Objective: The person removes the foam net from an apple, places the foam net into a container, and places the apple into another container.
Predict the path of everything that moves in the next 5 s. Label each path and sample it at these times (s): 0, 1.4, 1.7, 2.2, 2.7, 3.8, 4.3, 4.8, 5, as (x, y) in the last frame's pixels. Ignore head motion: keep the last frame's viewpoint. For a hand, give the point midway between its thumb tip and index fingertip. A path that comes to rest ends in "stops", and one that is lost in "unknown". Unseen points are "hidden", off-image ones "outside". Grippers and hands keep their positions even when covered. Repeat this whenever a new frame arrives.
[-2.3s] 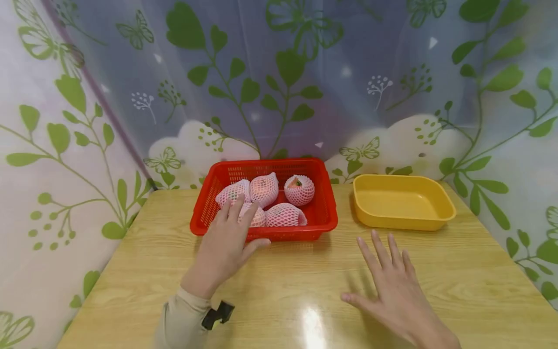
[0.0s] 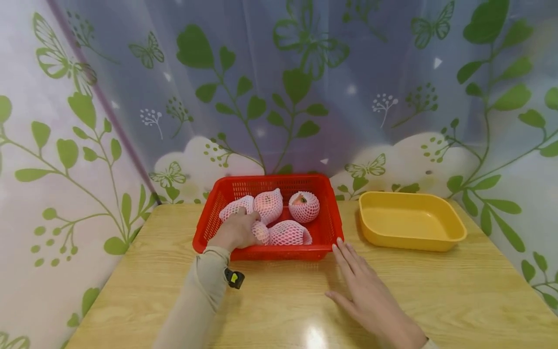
red apple: (257, 233) (256, 225) (258, 219) (268, 225) (281, 241) (310, 289) (319, 309) stops
pale pink foam net: (259, 233) (258, 225) (260, 219) (270, 225) (283, 241) (312, 290) (321, 310) (323, 318) (322, 315)
left hand: (264, 230) (260, 218) (261, 214) (275, 220) (284, 236) (314, 286) (324, 303) stops

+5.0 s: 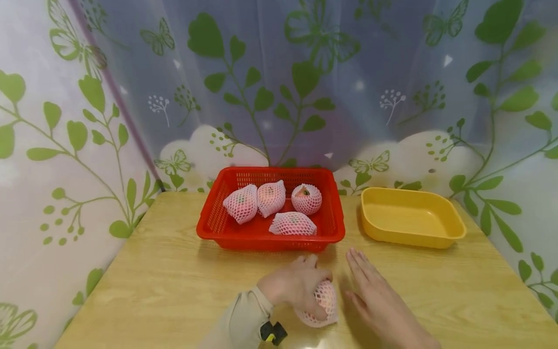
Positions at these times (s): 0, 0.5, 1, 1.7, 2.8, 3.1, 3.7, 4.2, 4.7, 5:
red apple: (321, 300) (322, 297) (316, 293) (316, 292) (315, 289) (315, 288) (313, 285) stops
pale pink foam net: (322, 303) (323, 300) (317, 295) (318, 293) (322, 293) stops
left hand: (325, 294) (331, 285) (314, 267) (310, 274) (311, 281) (311, 277) (310, 276) (312, 277) stops
right hand: (343, 267) (334, 283) (314, 282) (313, 283) (320, 286) (321, 286) (326, 284) stops

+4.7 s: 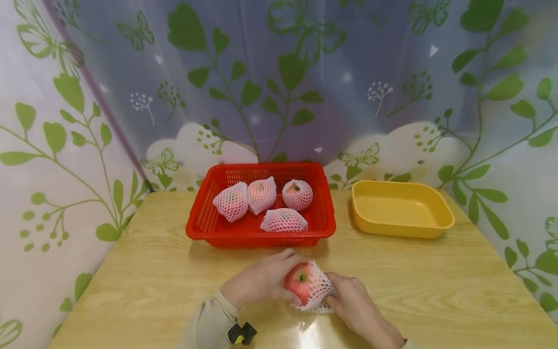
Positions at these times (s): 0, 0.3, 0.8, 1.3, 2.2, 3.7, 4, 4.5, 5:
pale pink foam net: (318, 288) (318, 289) (318, 289) (319, 287) (323, 283) (336, 291) (354, 276) (386, 238) (390, 200)
right hand: (319, 282) (319, 283) (319, 283) (319, 283) (323, 279) (342, 290) (362, 275) (391, 243) (397, 200)

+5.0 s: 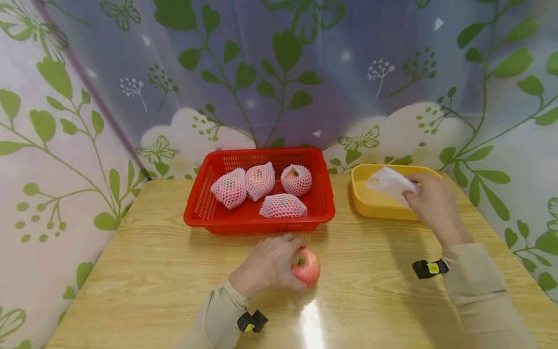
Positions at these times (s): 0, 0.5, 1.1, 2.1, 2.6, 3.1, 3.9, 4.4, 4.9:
right hand: (397, 185) (397, 182) (393, 188) (389, 190) (388, 192) (365, 218) (337, 231) (329, 226) (329, 226)

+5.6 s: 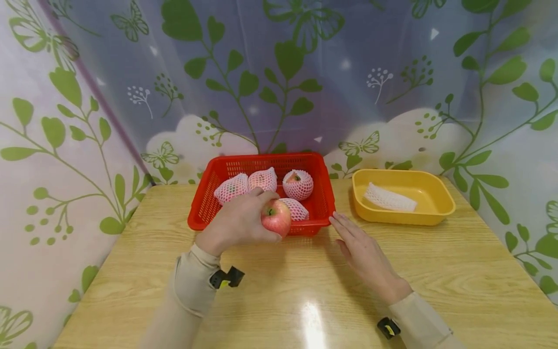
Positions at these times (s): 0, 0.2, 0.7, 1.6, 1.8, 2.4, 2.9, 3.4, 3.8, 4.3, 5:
red apple: (275, 218) (265, 204) (252, 200) (248, 209) stops
left hand: (280, 216) (271, 203) (256, 199) (250, 210) (250, 209) (250, 207) (251, 209) (258, 202) (280, 203) (293, 206) (293, 209)

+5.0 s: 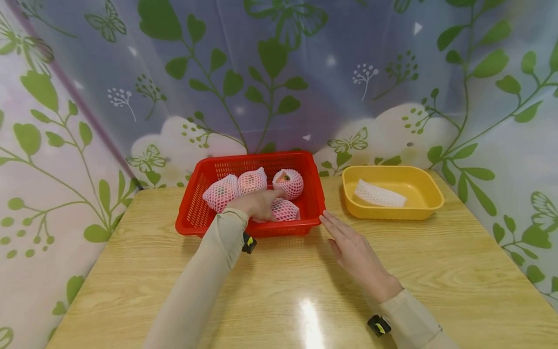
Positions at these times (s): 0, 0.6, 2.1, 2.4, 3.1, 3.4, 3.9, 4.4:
apple wrapped in pink foam net: (281, 210) (281, 209) (302, 223) (304, 246) (313, 278) (313, 279) (312, 275) (307, 277)
left hand: (284, 209) (283, 207) (302, 220) (304, 241) (314, 273) (314, 273) (311, 269) (306, 272)
right hand: (323, 227) (323, 227) (324, 226) (324, 227) (324, 226) (322, 229) (306, 261) (300, 268)

